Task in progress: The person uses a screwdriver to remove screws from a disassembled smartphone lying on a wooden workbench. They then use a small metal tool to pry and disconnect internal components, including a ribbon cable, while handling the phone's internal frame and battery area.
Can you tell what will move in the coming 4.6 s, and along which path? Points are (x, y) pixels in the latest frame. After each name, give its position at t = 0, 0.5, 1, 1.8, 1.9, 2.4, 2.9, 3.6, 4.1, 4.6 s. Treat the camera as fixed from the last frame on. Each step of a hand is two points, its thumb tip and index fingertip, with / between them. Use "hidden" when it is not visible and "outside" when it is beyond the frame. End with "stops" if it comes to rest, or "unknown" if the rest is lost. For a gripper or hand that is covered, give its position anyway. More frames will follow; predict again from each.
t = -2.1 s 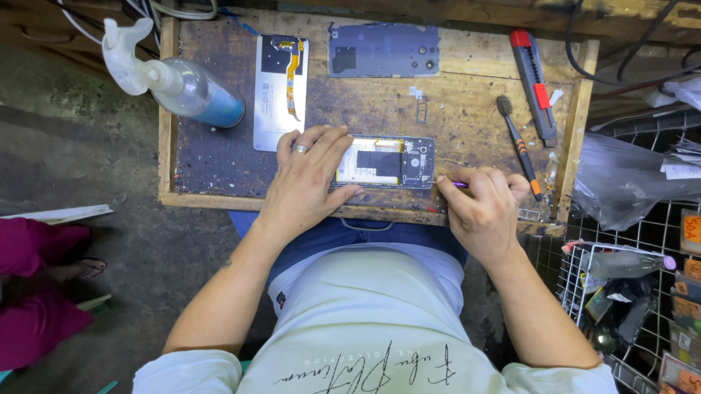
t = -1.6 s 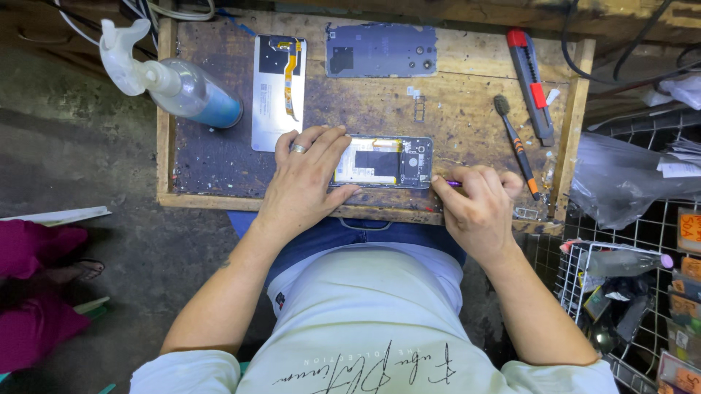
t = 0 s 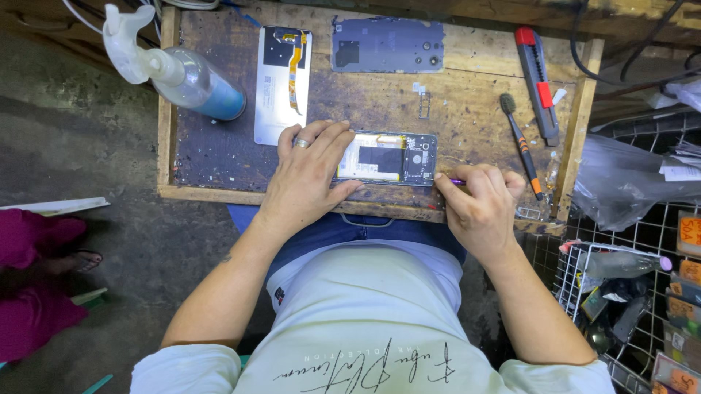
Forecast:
purple precision screwdriver: (459, 182) (460, 183) (460, 182) (457, 184) (457, 183) (462, 185) hidden hidden hidden (452, 136)
left hand: (358, 189)/(349, 133) (356, 189)/(349, 133) (358, 189)/(349, 133) (358, 189)/(348, 133) (357, 190)/(349, 133) (360, 194)/(352, 139) (354, 189)/(344, 132) (353, 190)/(344, 133) (344, 189)/(335, 125) (341, 188)/(333, 126)
right hand: (446, 188)/(437, 177) (448, 190)/(437, 180) (446, 188)/(438, 178) (446, 191)/(436, 180) (447, 191)/(437, 179) (451, 197)/(442, 182) (453, 180)/(447, 162) (445, 167)/(442, 150) (449, 162)/(440, 146) (443, 146)/(432, 131)

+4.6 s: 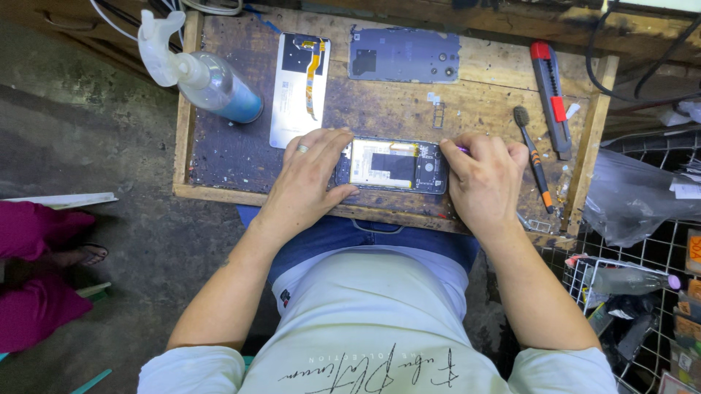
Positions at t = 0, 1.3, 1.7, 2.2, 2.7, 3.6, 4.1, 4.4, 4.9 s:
purple precision screwdriver: (463, 150) hidden (455, 171) (414, 156) hidden hidden hidden hidden hidden
left hand: (353, 193)/(350, 133) (351, 198)/(344, 137) (341, 198)/(335, 143) (342, 199)/(334, 141) (341, 201)/(336, 155) (342, 201)/(337, 157) (344, 181)/(343, 154) (350, 142)/(353, 144) (325, 104)/(315, 107)
right hand: (453, 159)/(444, 144) (486, 136)/(498, 133) (455, 176)/(455, 159) (409, 168)/(396, 152) (393, 162)/(383, 146) (382, 162)/(374, 149) (423, 145)/(418, 132) (439, 158)/(437, 146) (510, 175)/(509, 167)

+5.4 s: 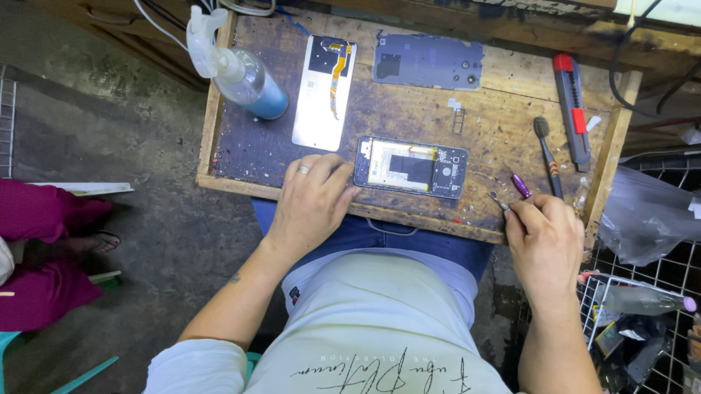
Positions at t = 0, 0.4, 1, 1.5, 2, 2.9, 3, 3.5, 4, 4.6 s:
metal tweezers: (504, 206) (483, 195) (367, 150) (332, 159) (323, 165) hidden hidden hidden hidden hidden
left hand: (356, 191)/(352, 168) (364, 205)/(357, 171) stops
right hand: (508, 216)/(516, 209) (498, 192)/(497, 176) (416, 133)/(425, 107) (392, 143)/(402, 120) (386, 143)/(393, 121) (359, 145)/(365, 136) (380, 141)/(379, 135) (373, 133)/(388, 132) (373, 150)/(370, 143) (372, 155)/(370, 150)

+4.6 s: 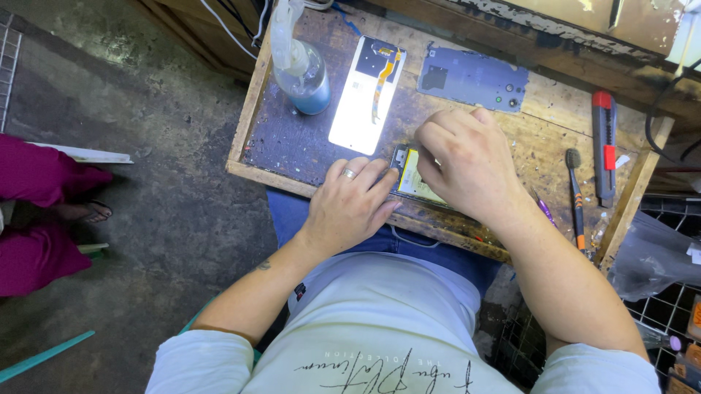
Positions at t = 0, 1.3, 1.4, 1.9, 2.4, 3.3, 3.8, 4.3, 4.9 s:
metal tweezers: hidden hidden hidden hidden hidden (447, 143) (470, 171) (461, 165) (574, 128)
left hand: (397, 206)/(394, 173) (396, 205)/(393, 171) (396, 206)/(393, 172) (395, 208)/(393, 175) (396, 208)/(392, 174) (394, 179)/(399, 163) (385, 155)/(376, 153) (351, 176)/(349, 161) (390, 193)/(393, 173)
right hand: (423, 154)/(423, 148) (409, 147)/(413, 140) (412, 145)/(429, 142) (406, 143)/(427, 141) (407, 154)/(413, 137) (450, 150)/(457, 147) (456, 173)/(480, 166) (448, 171)/(478, 152) (545, 142)/(549, 136)

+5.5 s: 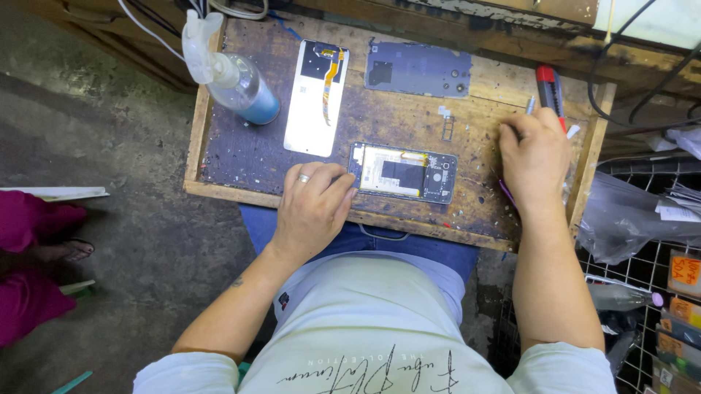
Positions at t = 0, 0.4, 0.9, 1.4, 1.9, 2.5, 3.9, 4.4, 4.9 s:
metal tweezers: (529, 108) (532, 112) (390, 197) (434, 187) (418, 190) (420, 193) (390, 163) (382, 167) hidden
left hand: (352, 195)/(352, 178) (354, 197)/(355, 179) (377, 223)/(378, 216) (360, 203)/(370, 206) (357, 203)/(369, 211) (359, 203)/(371, 211) (340, 191)/(368, 165) (341, 192)/(365, 162) (351, 211)/(347, 184)
right hand: (504, 128)/(508, 124) (507, 125)/(510, 127) (387, 213)/(379, 216) (414, 200)/(458, 160) (404, 201)/(452, 161) (406, 204)/(456, 166) (376, 172)/(394, 145) (369, 171)/(377, 154) (360, 173)/(376, 168)

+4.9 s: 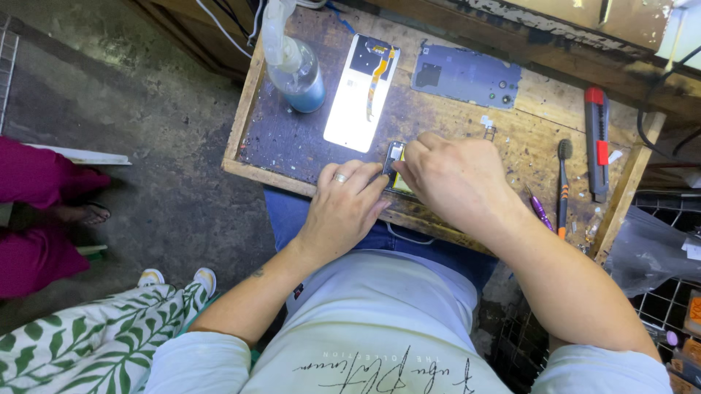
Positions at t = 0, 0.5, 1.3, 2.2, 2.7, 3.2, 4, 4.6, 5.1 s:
right hand: (401, 169)/(418, 166) (404, 165)/(410, 156) (403, 168)/(415, 166) (411, 192)/(412, 183) (402, 179)/(409, 175) (399, 180)/(402, 170) (403, 184)/(400, 174) (405, 202)/(406, 193) (405, 201)/(407, 192)

